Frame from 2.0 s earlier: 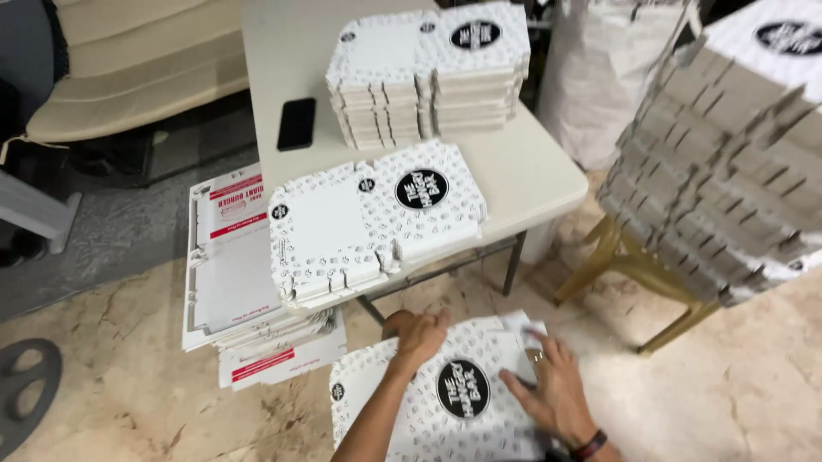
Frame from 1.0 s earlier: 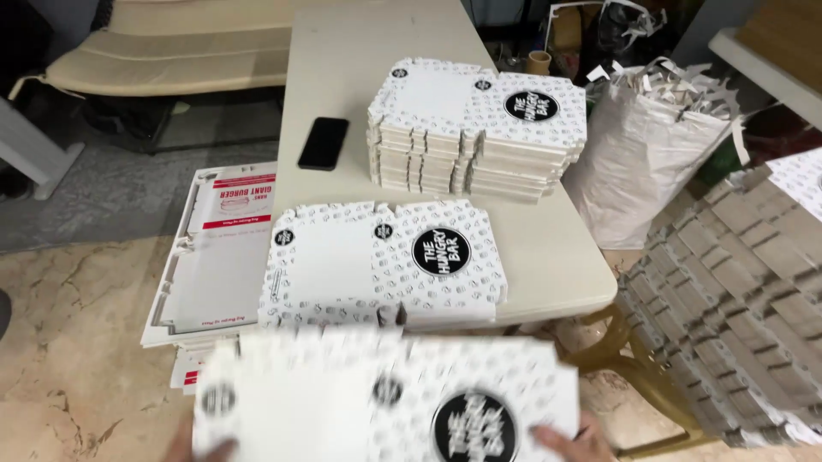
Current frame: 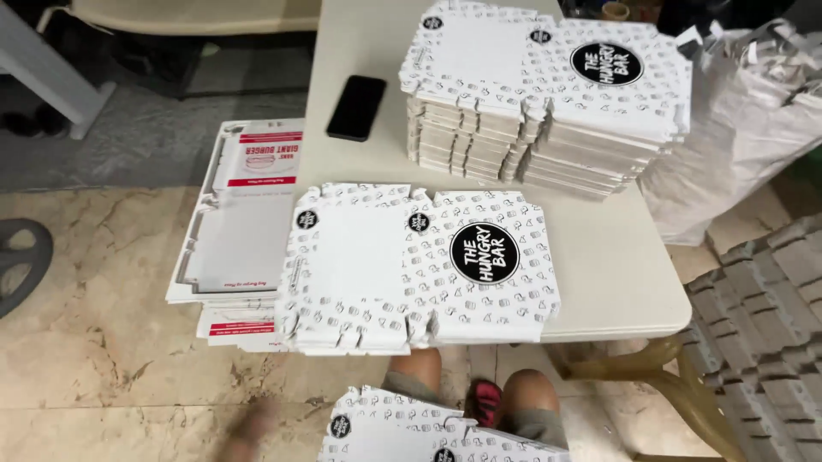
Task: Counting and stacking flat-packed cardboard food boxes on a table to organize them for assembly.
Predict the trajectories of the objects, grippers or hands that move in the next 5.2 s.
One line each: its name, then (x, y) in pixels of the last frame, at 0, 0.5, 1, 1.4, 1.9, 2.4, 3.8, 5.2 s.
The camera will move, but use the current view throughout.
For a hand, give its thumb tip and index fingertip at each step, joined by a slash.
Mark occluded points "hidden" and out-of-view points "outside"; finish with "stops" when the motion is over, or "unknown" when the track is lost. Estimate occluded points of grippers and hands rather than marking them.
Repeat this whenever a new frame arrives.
bundle of white printed flat boxes: (437, 434) (445, 417) (415, 245) hidden hidden hidden hidden hidden
stack of white Hungry Bar flat boxes: (417, 267) (417, 267) (408, 284) (377, 313) (387, 255) (425, 247) (629, 310) outside
left hand: (270, 410)/(264, 393) (265, 429)/(263, 392) (313, 226)/(286, 237) (284, 263)/(254, 274) (261, 266)/(221, 232) (298, 252)/(249, 187) (513, 208)/(488, 188) outside

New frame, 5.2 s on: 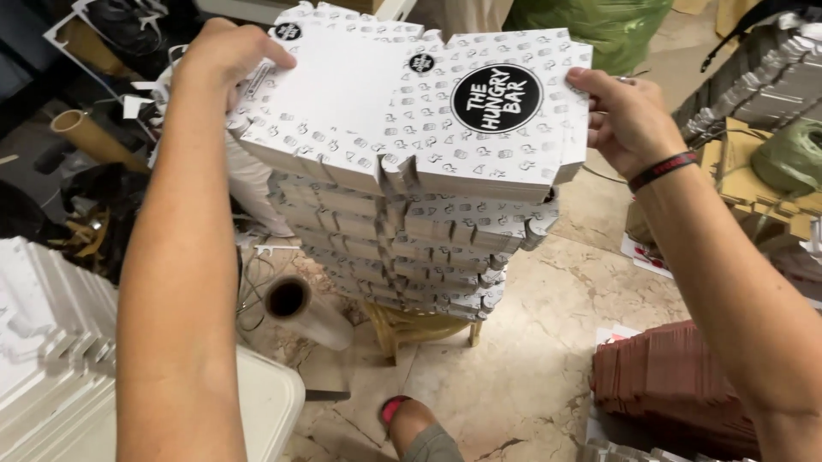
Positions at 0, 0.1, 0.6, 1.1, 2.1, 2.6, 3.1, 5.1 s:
stack of white Hungry Bar flat boxes: (411, 109) (416, 110) (420, 127) (413, 131) (422, 128) (425, 128) stops
left hand: (292, 67)/(265, 59) (295, 75)/(262, 65) (312, 100)/(289, 86) (311, 88)/(281, 86) (297, 64)/(255, 94) (278, 94)/(266, 141) (261, 79)/(229, 84) unknown
right hand: (569, 80)/(576, 89) (565, 86)/(574, 96) (554, 106)/(557, 116) (570, 98)/(582, 142) (583, 106)/(560, 151) (576, 206)/(555, 220) (566, 195)/(557, 201) outside/(76, 250)

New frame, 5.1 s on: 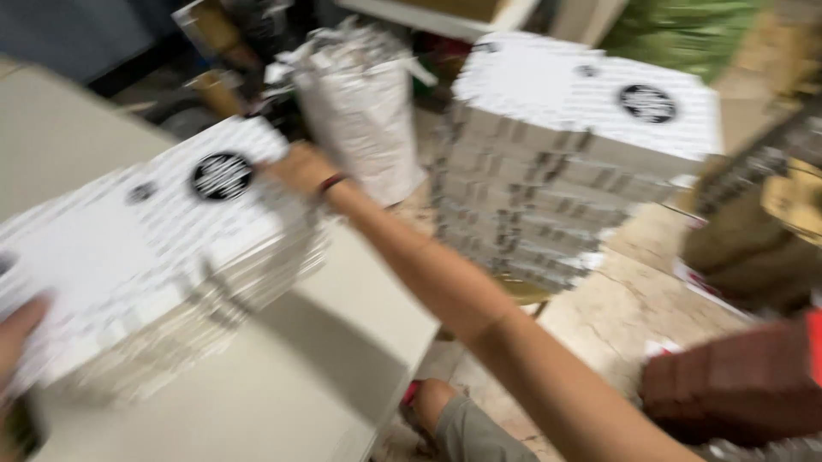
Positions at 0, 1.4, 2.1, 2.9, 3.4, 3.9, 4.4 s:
thick bundle of white Hungry Bar flat boxes: (144, 237) (128, 243) (126, 245) (319, 390) outside outside outside
right hand: (254, 169)/(289, 160) (234, 149)/(279, 143) (241, 143)/(274, 134) (456, 360)/(435, 293) outside (338, 354)/(332, 259) (293, 351)/(259, 306)

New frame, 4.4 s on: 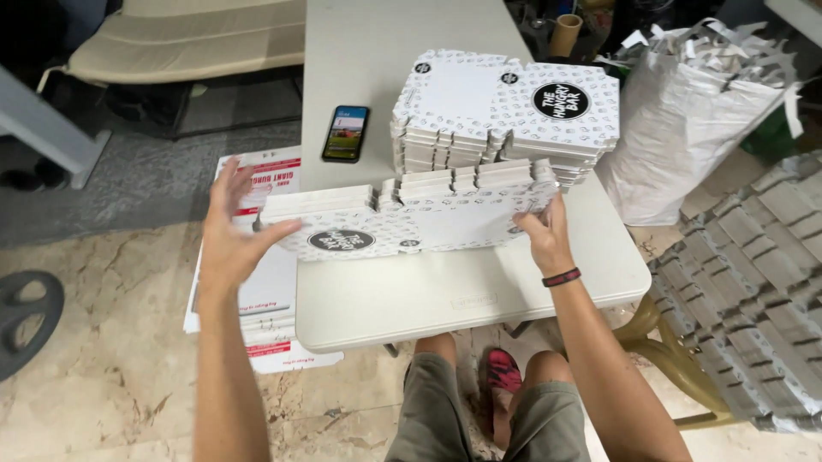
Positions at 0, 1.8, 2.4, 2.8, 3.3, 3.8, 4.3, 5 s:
thick bundle of white Hungry Bar flat boxes: (408, 216) (402, 300) (402, 300) (419, 295) (439, 289) (450, 308) (432, 261) (449, 253)
small bundle of white Hungry Bar flat boxes: (507, 100) (508, 103) (575, 299) (502, 284) (441, 278) hidden hidden hidden
left hand: (319, 224)/(273, 171) (613, 126)/(608, 121) (438, 224)/(485, 242) (356, 272)/(343, 272) (341, 270)/(316, 267) (357, 290)/(351, 272) (315, 262)/(316, 229) (347, 261)/(303, 185)
right hand: (516, 219)/(525, 173) outside (781, 397)/(643, 340) (601, 333)/(611, 306) (550, 287)/(570, 284) (561, 310)/(561, 305) (569, 292)/(567, 268) (570, 285)/(576, 241)

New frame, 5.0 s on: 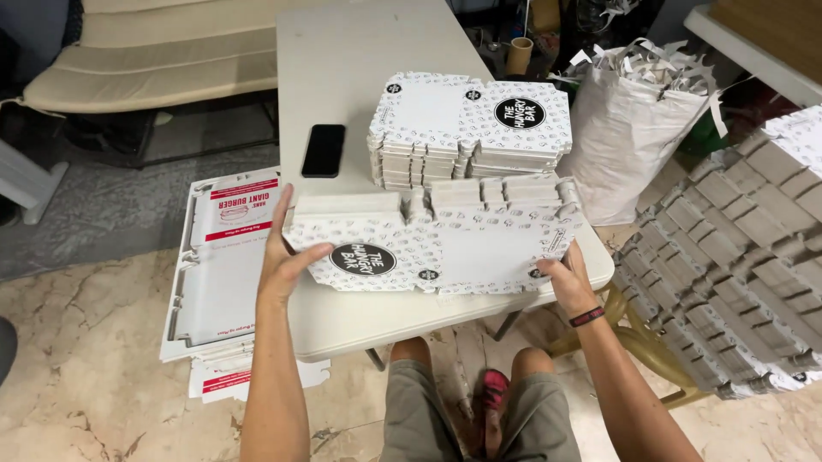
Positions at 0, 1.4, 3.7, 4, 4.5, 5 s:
thick bundle of white Hungry Bar flat boxes: (430, 240) (433, 247) (459, 427) (437, 435) outside outside
left hand: (336, 252)/(290, 185) (333, 271)/(317, 240) unknown
right hand: (542, 265)/(544, 225) (547, 245)/(568, 260) (461, 360)/(478, 371) (461, 378)/(486, 377) (436, 444)/(469, 419) (422, 443)/(454, 417)

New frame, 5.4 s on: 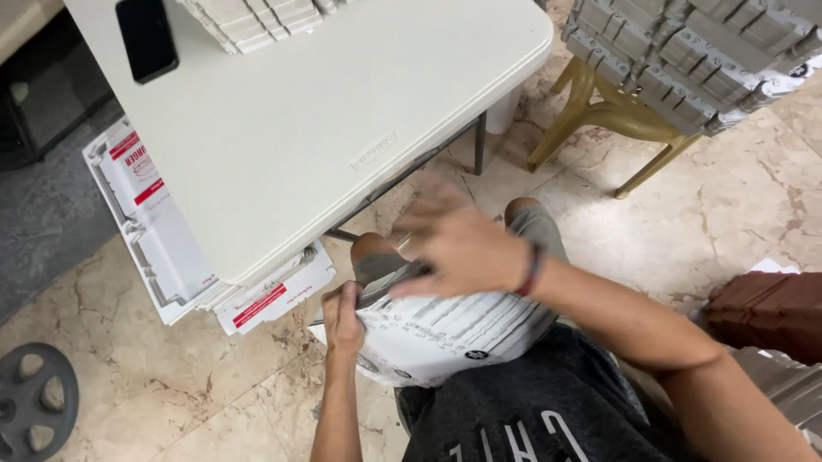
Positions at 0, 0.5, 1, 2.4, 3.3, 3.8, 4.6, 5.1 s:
thick bundle of white Hungry Bar flat boxes: (437, 327) (452, 326) (451, 306) (441, 312) (449, 312) (432, 312) (442, 313) (443, 312)
left hand: (345, 286)/(365, 304) (338, 303)/(358, 323) (337, 309)/(354, 328) (340, 301)/(355, 324) (341, 303)/(358, 320) (341, 301)/(356, 317) (340, 309)/(355, 330) (342, 307)/(355, 331)
right hand: (385, 293)/(422, 258) (485, 294)/(468, 293) (471, 251)/(447, 242) (467, 274)/(447, 251) (471, 264)/(450, 247) (467, 250)/(444, 232) (476, 283)/(452, 259) (465, 264)/(441, 244)

